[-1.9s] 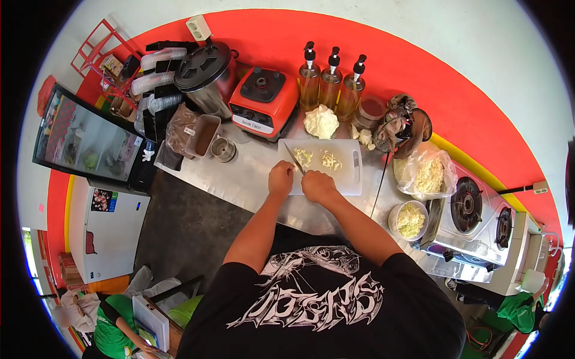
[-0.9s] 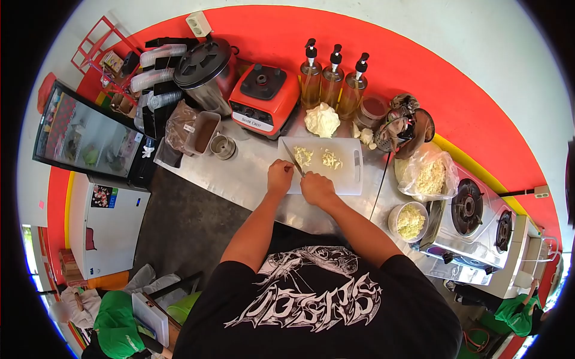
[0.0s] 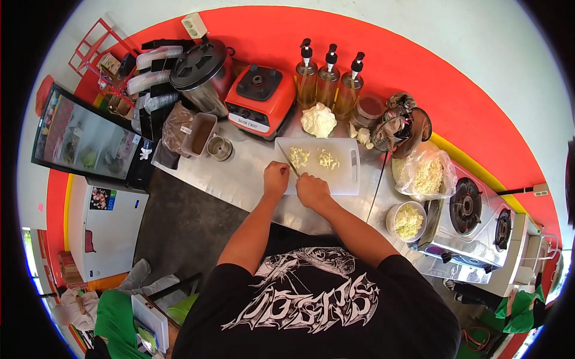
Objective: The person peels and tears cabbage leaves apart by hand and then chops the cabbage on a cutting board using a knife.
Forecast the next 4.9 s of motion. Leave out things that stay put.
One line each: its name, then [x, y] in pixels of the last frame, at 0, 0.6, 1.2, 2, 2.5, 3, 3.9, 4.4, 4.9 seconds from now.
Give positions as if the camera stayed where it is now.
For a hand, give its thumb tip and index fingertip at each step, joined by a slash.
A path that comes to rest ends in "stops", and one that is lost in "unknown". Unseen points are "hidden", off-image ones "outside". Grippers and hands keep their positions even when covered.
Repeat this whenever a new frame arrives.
kitchen knife: [292, 167] [292, 170] [332, 166] [285, 176] [317, 168] [330, 163] [338, 132] [313, 160] [305, 167]
cabbage leaf: hidden hidden hidden hidden hidden hidden [313, 119] [295, 166] [298, 167]
pile of chopped cabbage: [298, 157] [298, 157] [298, 157] [298, 157] [325, 159] stops
left hand: [287, 169]/[288, 167] [287, 169]/[287, 167] [288, 172]/[286, 170] [278, 173]/[274, 167] [277, 173]/[275, 169] [290, 157]/[291, 147] [311, 124]/[307, 119] [295, 173]/[295, 163] [294, 173]/[298, 161]
right hand: [298, 182]/[305, 183] [296, 186]/[304, 188] [333, 185]/[341, 187] [291, 191]/[300, 192] [317, 185]/[324, 189] [335, 184]/[342, 186] [341, 151]/[346, 152] [320, 179]/[325, 175] [312, 185]/[319, 183]

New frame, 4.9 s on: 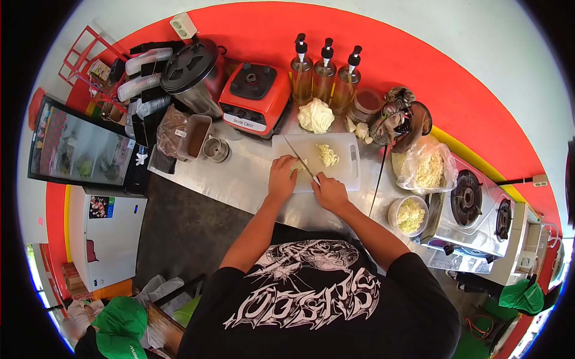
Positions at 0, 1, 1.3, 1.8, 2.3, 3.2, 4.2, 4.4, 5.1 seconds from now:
left hand: [294, 172]/[297, 160] [291, 172]/[296, 162] [296, 164]/[299, 159] [298, 163]/[301, 161] [298, 163]/[299, 162] [297, 163]/[297, 163] [298, 164]/[298, 159] [297, 159]/[296, 154] [294, 154]/[293, 150]

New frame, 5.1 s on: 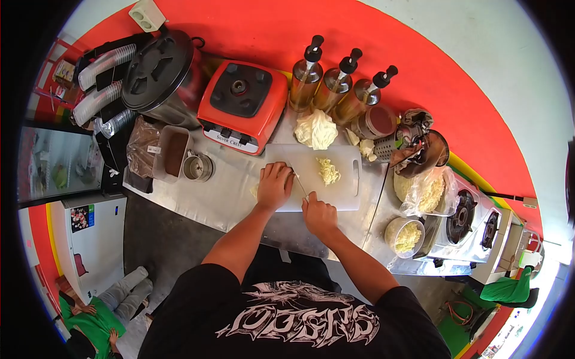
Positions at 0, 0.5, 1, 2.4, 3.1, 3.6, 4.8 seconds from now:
kitchen knife: [299, 181] [295, 172] [294, 174] [290, 178] [290, 172] [293, 175] [293, 187]
right hand: [303, 202]/[312, 201] [302, 196]/[312, 195] [299, 196]/[310, 196] [290, 202]/[300, 204] [293, 195]/[303, 195] [300, 198]/[310, 197] [297, 204]/[305, 203]

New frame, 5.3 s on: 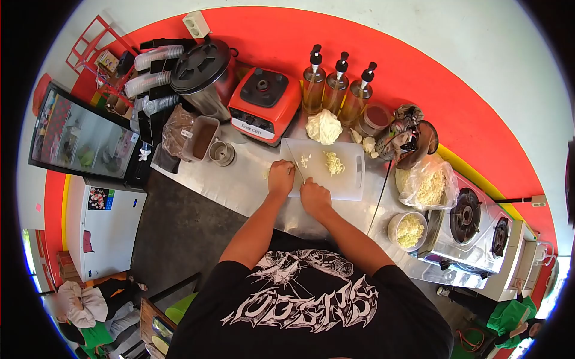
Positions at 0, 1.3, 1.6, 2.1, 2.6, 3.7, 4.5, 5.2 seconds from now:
kitchen knife: [298, 170] [299, 172] [298, 170] [299, 171] [298, 172] [297, 170] [316, 171] [304, 182]
right hand: [302, 185]/[310, 187] [302, 187]/[310, 189] [302, 188]/[310, 190] [303, 188]/[311, 189] [303, 189]/[310, 189] [306, 191]/[313, 192] [321, 192]/[328, 193] [310, 199]/[319, 199]

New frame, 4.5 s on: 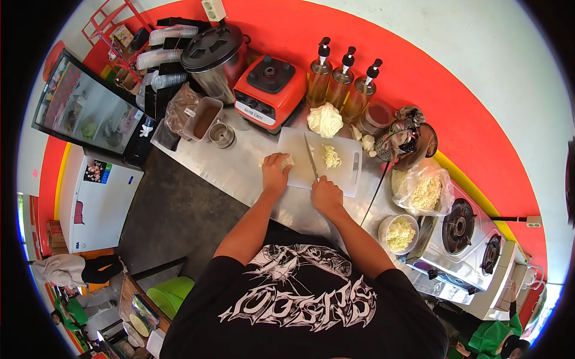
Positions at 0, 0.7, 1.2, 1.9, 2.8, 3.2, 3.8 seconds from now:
kitchen knife: [313, 162] [299, 171] [297, 169] [313, 169] [300, 173] stops
left hand: [289, 166]/[288, 157] [290, 164]/[290, 162] [290, 167]/[290, 164] [290, 167]/[288, 162] [292, 170]/[293, 168] stops
right hand: [314, 183]/[322, 185] [303, 189]/[312, 190] [302, 188]/[310, 189] [317, 189]/[325, 191] [305, 193]/[313, 194] [304, 189]/[311, 190] [301, 189]/[308, 192]

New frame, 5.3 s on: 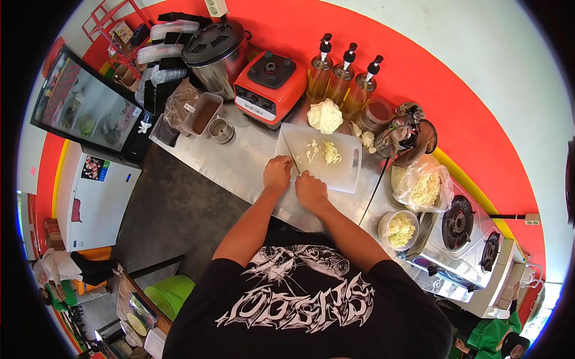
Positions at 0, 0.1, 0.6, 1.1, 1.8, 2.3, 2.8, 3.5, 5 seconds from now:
kitchen knife: [295, 162] [294, 162] [293, 160] [293, 162] [292, 164] [291, 164] [291, 162] [292, 166] [306, 168]
left hand: [290, 164]/[290, 163] [289, 165]/[289, 163] [289, 165]/[290, 163] [289, 164]/[289, 162] [288, 165]/[288, 163] [287, 166]/[287, 165] [288, 166]/[287, 165] [287, 166]/[287, 164] [281, 164]/[277, 165]
right hand: [297, 179]/[305, 182] [298, 179]/[306, 181] [298, 178]/[305, 180] [297, 180]/[305, 182] [296, 182]/[304, 184] [296, 181]/[304, 184] [296, 180]/[304, 182] [296, 187]/[305, 189] [313, 187]/[320, 188]

